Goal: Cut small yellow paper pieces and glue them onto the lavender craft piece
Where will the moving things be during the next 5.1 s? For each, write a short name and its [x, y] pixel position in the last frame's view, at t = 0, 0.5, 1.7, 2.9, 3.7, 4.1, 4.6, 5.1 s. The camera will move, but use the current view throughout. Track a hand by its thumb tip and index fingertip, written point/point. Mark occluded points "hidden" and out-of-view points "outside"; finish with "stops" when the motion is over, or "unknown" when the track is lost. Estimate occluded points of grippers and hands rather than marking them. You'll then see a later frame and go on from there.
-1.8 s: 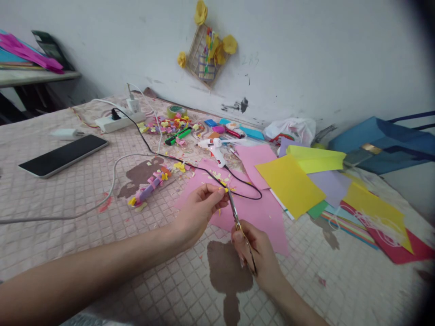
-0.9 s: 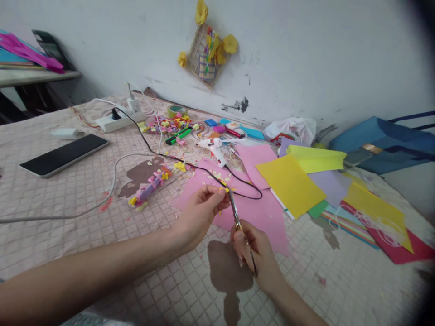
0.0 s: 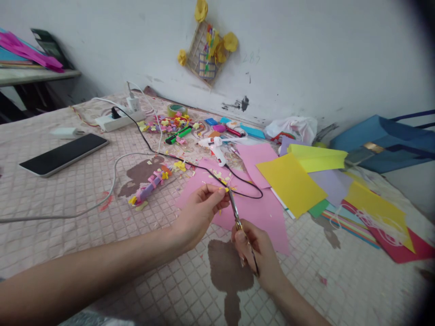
gold-handled scissors: [238, 222] [238, 222] [258, 211] [260, 207] [251, 203] [259, 207] [251, 210] [248, 215]
small yellow paper piece: hidden hidden [212, 209] [224, 199] [235, 211] [241, 214] [234, 221] [234, 224]
left hand: [227, 190]/[225, 196] [227, 190]/[224, 195] [204, 191]/[202, 196] [224, 201]/[221, 193] [232, 212]/[227, 218] [232, 211]/[230, 214] [238, 223]/[229, 228] [242, 223]/[232, 228]
right hand: [235, 229]/[238, 245] [235, 229]/[239, 246] [254, 214]/[252, 228] [254, 208]/[251, 220] [241, 212]/[243, 217] [248, 214]/[249, 221] [241, 218]/[242, 228] [239, 223]/[243, 231]

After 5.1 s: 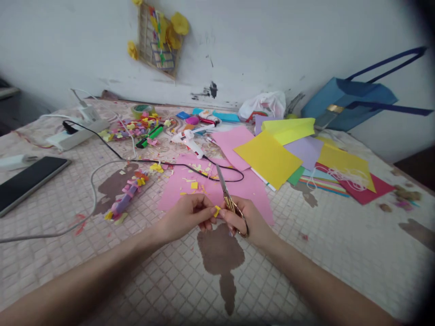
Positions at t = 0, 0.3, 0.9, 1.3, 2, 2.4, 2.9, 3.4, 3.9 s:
small yellow paper piece: [217, 211] [212, 197] [210, 195] [213, 198] [215, 200] [209, 189] [212, 175] [208, 178] [208, 180]
left hand: [221, 209]/[214, 215] [213, 196]/[209, 203] [211, 192]/[207, 199] [214, 197]/[211, 202] [216, 200]/[211, 205] [207, 190]/[205, 197] [212, 175]/[208, 181] [208, 179]/[205, 185] [207, 179]/[205, 184]
right hand: [220, 209]/[225, 216] [228, 202]/[229, 216] [219, 214]/[229, 227] [218, 215]/[225, 220] [222, 208]/[227, 216] [220, 211]/[224, 225] [225, 205]/[233, 220] [218, 209]/[228, 224] [216, 211]/[226, 224]

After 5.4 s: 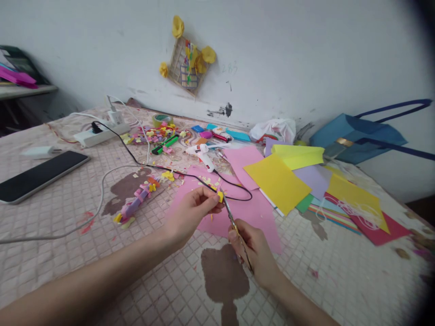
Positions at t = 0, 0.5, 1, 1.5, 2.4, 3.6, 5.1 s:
gold-handled scissors: [234, 225] [234, 226] [234, 226] [235, 227] [235, 225] [233, 225] [246, 209]
small yellow paper piece: [220, 196] [220, 196] [221, 196] [220, 196] [219, 195] [220, 196] [232, 223]
left hand: [221, 197]/[217, 202] [220, 197]/[218, 202] [220, 196]/[218, 202] [222, 196]/[217, 203] [221, 195]/[217, 201] [220, 196]/[217, 201] [231, 220]/[232, 221]
right hand: [226, 229]/[235, 244] [227, 230]/[234, 244] [227, 230]/[235, 245] [228, 231]/[237, 246] [231, 229]/[231, 246] [227, 230]/[235, 247] [236, 224]/[240, 233]

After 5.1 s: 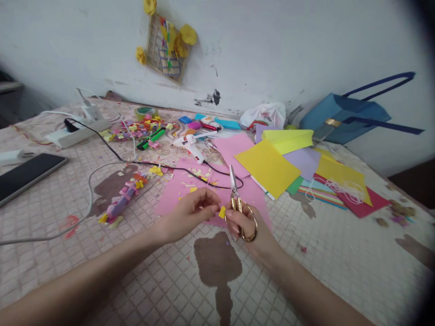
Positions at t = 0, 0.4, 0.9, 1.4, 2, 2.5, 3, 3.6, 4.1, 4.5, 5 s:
gold-handled scissors: [235, 197] [230, 200] [235, 199] [225, 213] stops
small yellow paper piece: [222, 212] [223, 213] [220, 213] [209, 190] stops
left hand: [220, 209]/[222, 210] [220, 213]/[221, 215] [223, 211]/[218, 217] [210, 189]/[207, 195] stops
right hand: [225, 212]/[231, 221] [225, 211]/[231, 222] [224, 210]/[227, 219] [218, 220]/[227, 233] [217, 220]/[227, 235] [217, 221]/[228, 235] [216, 220]/[227, 233] [217, 219]/[227, 234] [218, 221]/[229, 235] [218, 222]/[229, 237] [222, 219]/[221, 234]

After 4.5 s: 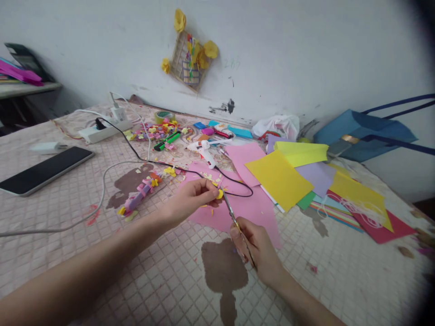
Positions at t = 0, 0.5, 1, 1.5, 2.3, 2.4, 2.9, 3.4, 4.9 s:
gold-handled scissors: [235, 222] [235, 219] [234, 220] [235, 221] [235, 220] [235, 220] [235, 220] [240, 212] [243, 213]
small yellow paper piece: [220, 194] [222, 193] [221, 192] [221, 193] [221, 193] [221, 193] [221, 192] [225, 203] [231, 222]
right hand: [229, 227]/[238, 243] [233, 224]/[230, 240] [230, 224]/[233, 240] [229, 224]/[239, 242] [230, 226]/[237, 242] [229, 226]/[237, 242] [230, 223]/[237, 242] [239, 214]/[234, 232] [234, 223]/[237, 230]

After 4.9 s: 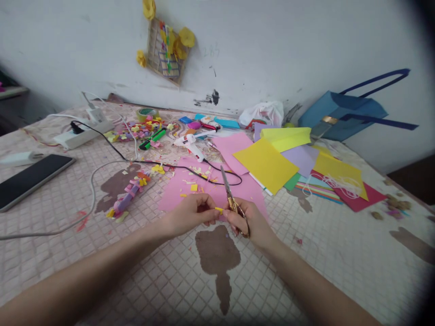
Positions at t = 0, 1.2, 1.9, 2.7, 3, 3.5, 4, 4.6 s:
gold-handled scissors: [231, 200] [226, 210] stops
small yellow paper piece: [220, 210] [209, 186] stops
left hand: [224, 213]/[216, 217] [209, 186]/[205, 191] stops
right hand: [223, 210]/[226, 217] [220, 215]/[227, 225] [219, 214]/[228, 226] stops

